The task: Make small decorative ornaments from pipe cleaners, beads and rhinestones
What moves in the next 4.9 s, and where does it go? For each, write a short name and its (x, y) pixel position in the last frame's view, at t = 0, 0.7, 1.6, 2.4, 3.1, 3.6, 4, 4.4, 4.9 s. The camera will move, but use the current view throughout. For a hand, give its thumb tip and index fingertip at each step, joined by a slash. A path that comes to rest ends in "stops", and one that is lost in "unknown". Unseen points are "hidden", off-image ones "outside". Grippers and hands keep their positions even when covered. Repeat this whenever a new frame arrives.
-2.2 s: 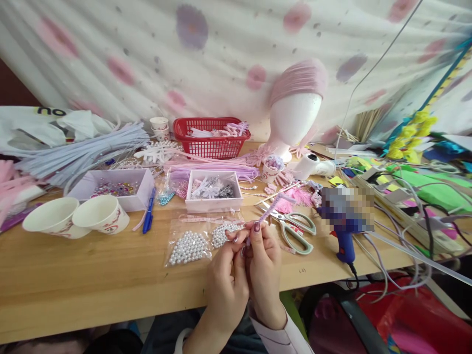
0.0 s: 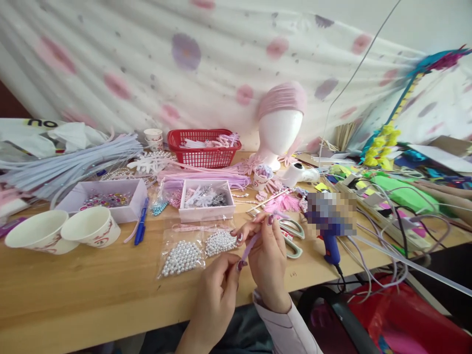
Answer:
lilac pipe cleaner piece: (256, 239) (255, 241) (269, 240) (254, 234) (256, 238) (250, 239) (248, 239) (245, 245) (237, 249)
left hand: (238, 262)/(244, 270) (236, 269)/(246, 279) (242, 264)/(251, 275) (234, 257)/(237, 262) (241, 265)/(252, 270) (237, 259)/(247, 264) (237, 257)/(247, 263) (235, 257)/(242, 270) (228, 256)/(239, 267)
right hand: (270, 213)/(257, 223) (259, 217)/(249, 237) (283, 211)/(273, 225) (266, 220)/(252, 225) (260, 230)/(260, 241) (250, 230)/(252, 240) (246, 231)/(245, 239) (240, 239)/(238, 243) (231, 243)/(226, 245)

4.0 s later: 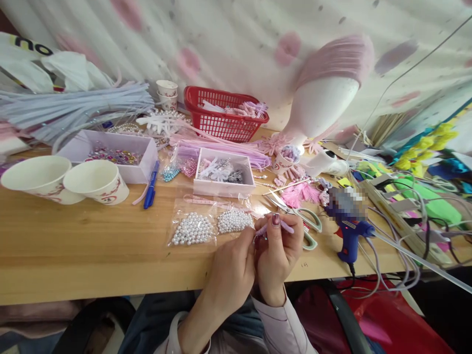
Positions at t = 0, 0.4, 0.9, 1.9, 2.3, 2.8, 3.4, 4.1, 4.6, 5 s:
lilac pipe cleaner piece: (270, 225) (270, 232) (261, 236) (270, 231) (282, 235) (295, 251) (286, 232) (277, 236) (272, 237) (284, 224)
left hand: (253, 241)/(262, 248) (253, 242)/(258, 255) (247, 240)/(258, 253) (249, 242)/(257, 256) (267, 244)/(275, 257) (286, 257)/(287, 276) (279, 244)/(271, 266) (276, 251)/(273, 270) (269, 225)/(270, 251) (266, 251)/(259, 278)
right hand: (273, 218)/(270, 226) (270, 226)/(267, 230) (257, 229)/(254, 231) (277, 237)/(260, 231) (319, 238)/(276, 227) (310, 253)/(287, 248) (295, 216)/(291, 231) (284, 225)/(278, 241) (275, 217)/(275, 236) (296, 204)/(279, 219)

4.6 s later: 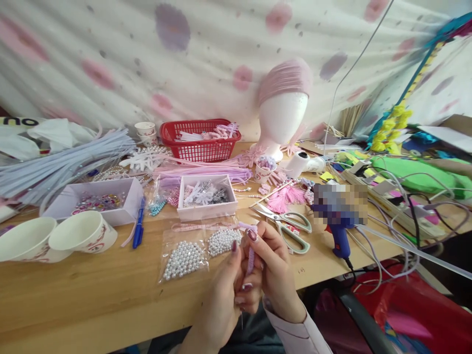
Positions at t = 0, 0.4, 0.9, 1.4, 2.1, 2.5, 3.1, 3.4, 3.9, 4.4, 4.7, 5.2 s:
lilac pipe cleaner piece: (251, 251) (262, 234) (268, 240) (269, 229) (267, 231) (267, 232) (263, 230) (259, 235) (260, 235) (257, 235) (260, 234) (263, 229)
left hand: (243, 240)/(254, 264) (248, 266)/(250, 295) (256, 264)/(251, 304) (255, 265)/(266, 269) (244, 279)/(259, 262) (245, 280)/(258, 264) (246, 261)/(256, 274) (240, 261)/(251, 272) (241, 261)/(253, 267) (241, 263)/(252, 267) (244, 263)/(255, 274) (243, 266)/(253, 267)
right hand: (251, 230)/(256, 248) (268, 214)/(258, 230) (274, 216)/(266, 244) (261, 236)/(261, 252) (257, 233)/(262, 258) (259, 234)/(259, 256) (253, 234)/(252, 250) (246, 243)/(245, 258) (260, 231)/(257, 241) (254, 232)/(253, 244) (260, 226)/(259, 243) (259, 221)/(264, 243)

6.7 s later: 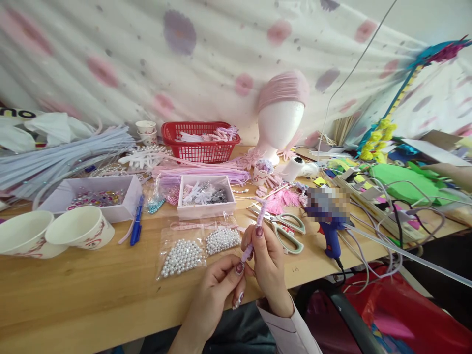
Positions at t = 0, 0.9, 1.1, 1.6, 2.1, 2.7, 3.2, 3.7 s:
lilac pipe cleaner piece: (257, 229) (262, 238) (259, 238) (271, 223) (226, 250) (226, 265) (226, 267) (226, 261)
left hand: (244, 262)/(248, 278) (249, 264)/(255, 277) (245, 263)/(253, 278) (246, 267)/(247, 251) (224, 217)/(225, 220) (221, 214)/(219, 232) (216, 218)/(216, 239) (216, 221)/(221, 231)
right hand: (256, 228)/(246, 249) (269, 226)/(256, 231) (265, 227)/(253, 239) (270, 227)/(257, 240) (238, 269)/(227, 279) (228, 289)/(228, 321) (226, 286)/(227, 311) (225, 283)/(226, 308)

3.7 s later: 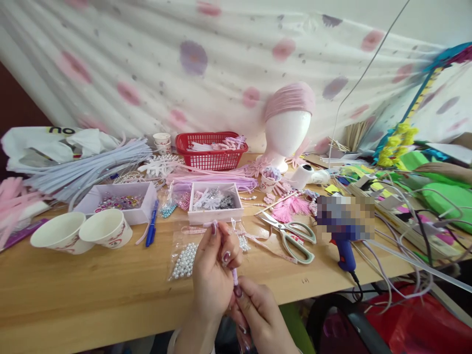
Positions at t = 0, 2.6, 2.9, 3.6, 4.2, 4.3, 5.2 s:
lilac pipe cleaner piece: (232, 265) hidden (239, 236) (259, 241) (274, 248) (270, 246) (269, 245)

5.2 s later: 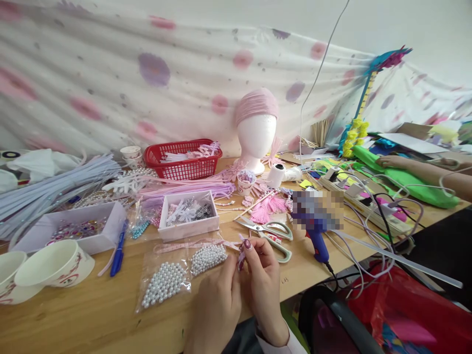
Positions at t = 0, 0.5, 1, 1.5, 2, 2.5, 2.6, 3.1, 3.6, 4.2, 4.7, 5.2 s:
lilac pipe cleaner piece: (243, 251) (240, 253) (239, 252) (247, 251) (243, 253) (237, 247) (241, 246) (246, 250) (244, 248) (243, 241) (245, 251) (244, 257)
left hand: (232, 269)/(244, 269) (232, 266)/(243, 260) (231, 267)/(243, 259) (234, 267)/(245, 267) (231, 270)/(244, 268) (230, 264)/(238, 252) (231, 263)/(239, 259) (231, 274)/(241, 285) (229, 271)/(240, 272) (238, 260)/(244, 260) (246, 264)/(246, 283) (242, 275)/(246, 297)
right hand: (246, 242)/(245, 251) (244, 245)/(243, 257) (242, 245)/(241, 255) (253, 241)/(252, 244) (246, 242)/(245, 247) (235, 250)/(233, 248) (239, 248)/(237, 247) (250, 234)/(243, 240) (243, 241)/(238, 244) (240, 245)/(239, 246) (244, 239)/(243, 247) (243, 241)/(245, 249)

